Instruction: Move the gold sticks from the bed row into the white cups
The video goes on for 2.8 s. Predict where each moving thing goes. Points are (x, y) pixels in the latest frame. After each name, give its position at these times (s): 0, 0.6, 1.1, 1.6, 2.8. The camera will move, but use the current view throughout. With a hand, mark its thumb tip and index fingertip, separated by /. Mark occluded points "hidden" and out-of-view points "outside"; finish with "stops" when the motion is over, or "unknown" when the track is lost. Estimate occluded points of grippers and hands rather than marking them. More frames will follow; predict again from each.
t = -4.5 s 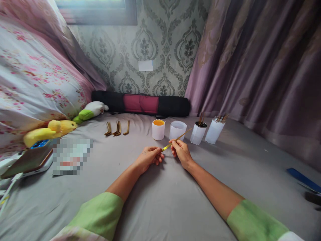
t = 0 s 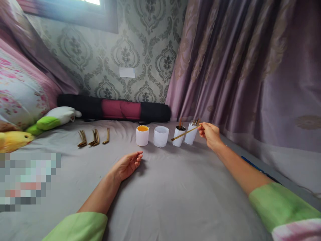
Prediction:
gold stick: (186, 133) (200, 120) (195, 118) (191, 118) (182, 123)
right hand: (202, 123)/(200, 125) (215, 112)/(211, 114) (210, 106)/(206, 109) (199, 107)/(196, 109) (186, 115)/(183, 117)

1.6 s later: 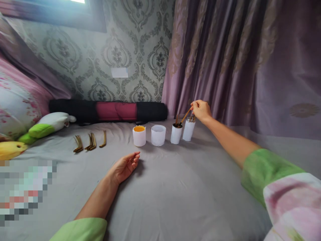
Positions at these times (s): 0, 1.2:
gold stick: (186, 115) (178, 121)
right hand: (194, 103)/(190, 106) (182, 112)/(179, 115)

